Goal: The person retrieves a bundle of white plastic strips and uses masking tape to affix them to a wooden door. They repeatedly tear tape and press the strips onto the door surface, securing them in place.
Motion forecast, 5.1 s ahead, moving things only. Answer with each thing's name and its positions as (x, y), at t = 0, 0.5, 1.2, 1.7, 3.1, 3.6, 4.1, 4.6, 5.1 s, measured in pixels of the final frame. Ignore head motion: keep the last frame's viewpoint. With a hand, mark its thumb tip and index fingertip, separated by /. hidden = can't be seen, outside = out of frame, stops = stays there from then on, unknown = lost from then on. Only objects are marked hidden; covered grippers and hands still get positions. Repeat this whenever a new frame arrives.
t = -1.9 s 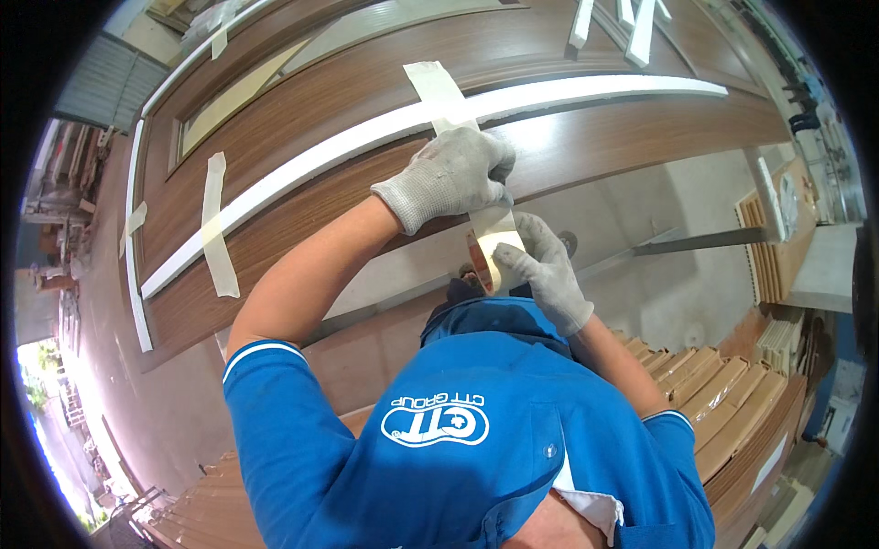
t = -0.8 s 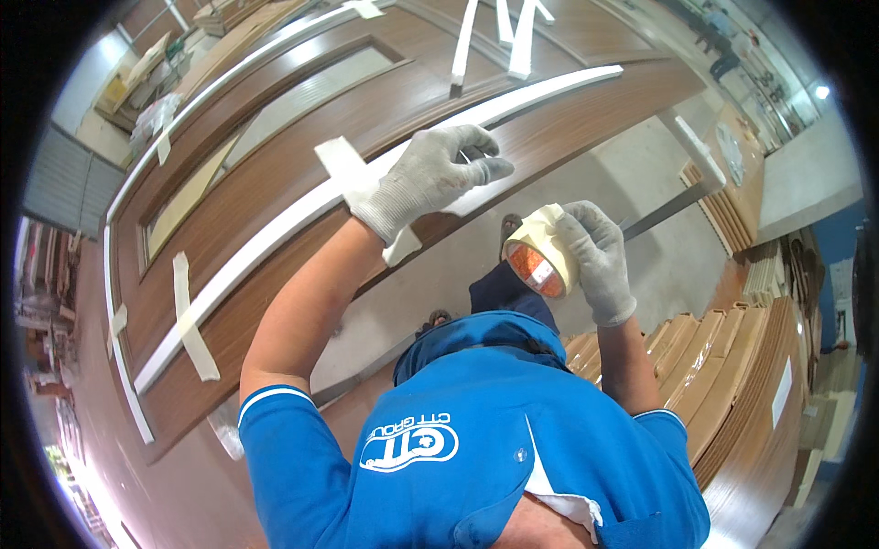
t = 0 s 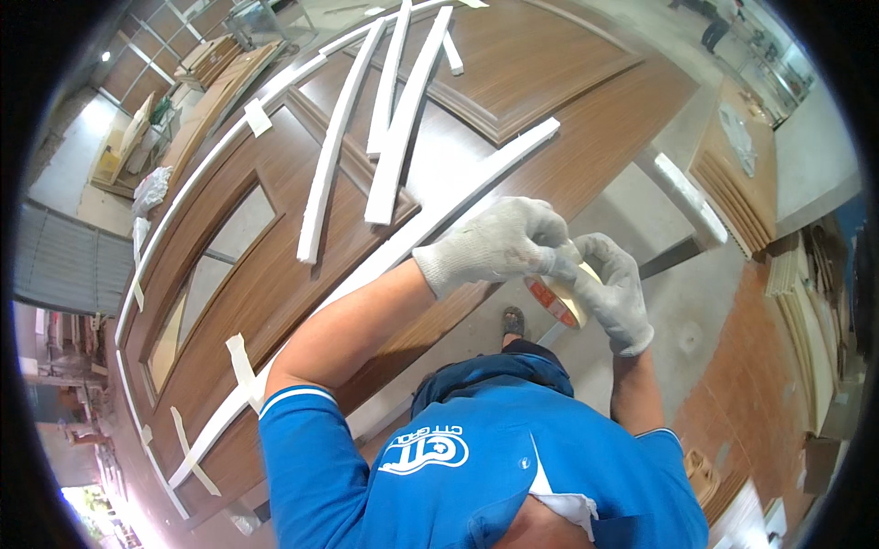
masking tape roll: (563, 291) (606, 278) (568, 277) (594, 244) (672, 227) (668, 213) (691, 165) (689, 153) (676, 147)
long white strip: (408, 110) (408, 110) (408, 110) (408, 110) (408, 110) (415, 52) (612, 90) (600, 92) (596, 93)
left hand: (571, 273)/(555, 249) (494, 129)/(488, 133) (483, 140)/(473, 111) (560, 222)/(556, 206) (452, 73)/(447, 68) (409, 70)/(404, 56) (626, 96)/(624, 85) (636, 59)/(608, 45) (588, 109)/(578, 95)
right hand: (561, 280)/(565, 245) (608, 307)/(614, 231) (564, 288)/(561, 253) (564, 272)/(567, 270) (683, 213)/(680, 219) (680, 199)/(677, 206) (700, 157)/(697, 162) (698, 140)/(693, 142) (685, 137)/(681, 139)

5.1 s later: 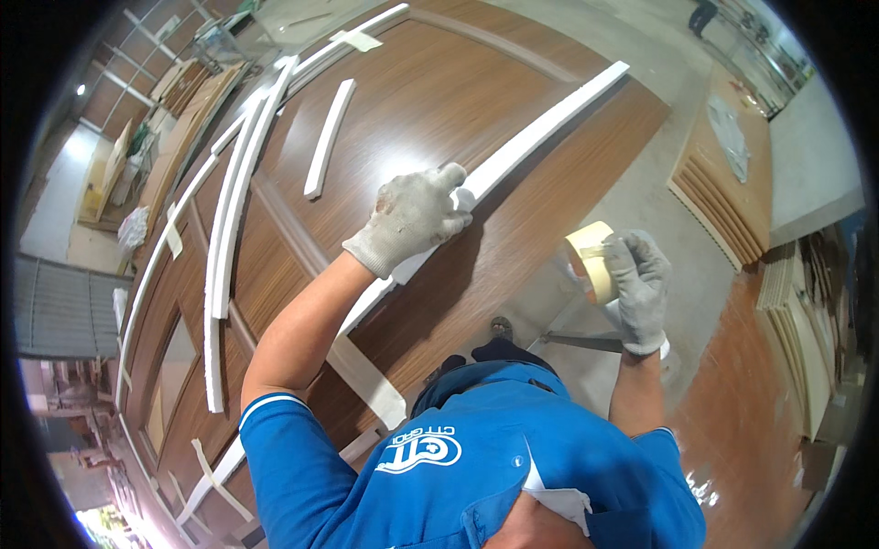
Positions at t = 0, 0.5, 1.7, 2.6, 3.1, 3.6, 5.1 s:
masking tape roll: (592, 262) (604, 263) (639, 236) (616, 225) (624, 228) (709, 290) (738, 250)
long white strip: (494, 167) (505, 158) (536, 149) stops
short white strip: (328, 137) (328, 137) (328, 137) (328, 137) (328, 137) (328, 137) (552, 148)
left hand: (465, 215)/(455, 191) (485, 222)/(469, 199) (586, 144)/(574, 136) (558, 116)/(551, 96) (601, 165)/(595, 153) (542, 123)/(524, 98) (538, 133)/(523, 122)
right hand: (609, 245)/(605, 246) (617, 246)/(610, 248) (627, 277)/(668, 189) (623, 229)/(616, 196) (621, 207)/(620, 201) (731, 267)/(726, 270) (754, 239)/(751, 232)

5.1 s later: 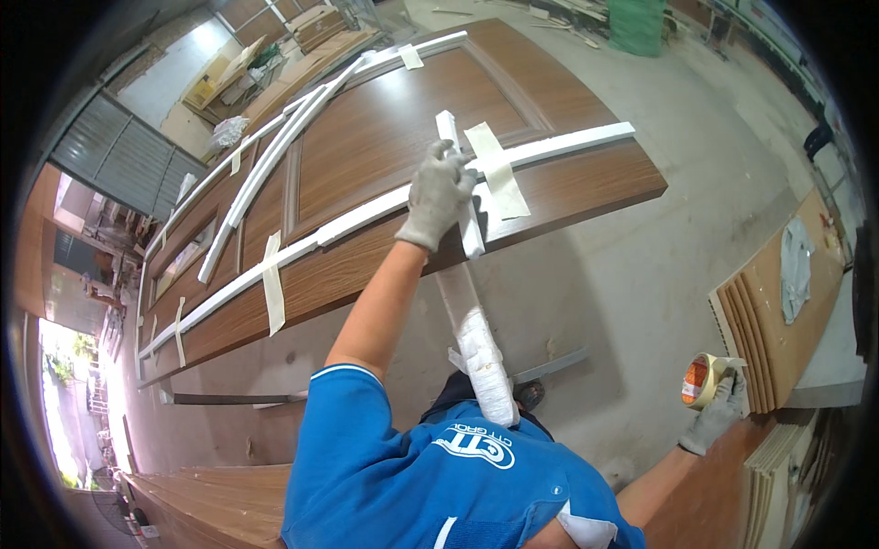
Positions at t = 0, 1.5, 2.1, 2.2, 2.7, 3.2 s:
masking tape roll: (705, 382) (736, 203) (662, 111) (655, 99) (642, 81) (626, 79)
short white strip: (460, 185) (507, 90) (519, 68) stops
left hand: (473, 171)/(467, 159) (508, 85)/(503, 83) (596, 62)/(572, 63) (636, 72)/(610, 75) (625, 68)/(614, 72) (505, 46)/(499, 55)
right hand: (729, 376)/(732, 368) (741, 185)/(739, 190) (659, 95)/(655, 98) (651, 86)/(645, 89) (643, 81)/(620, 74) (640, 77)/(602, 66)

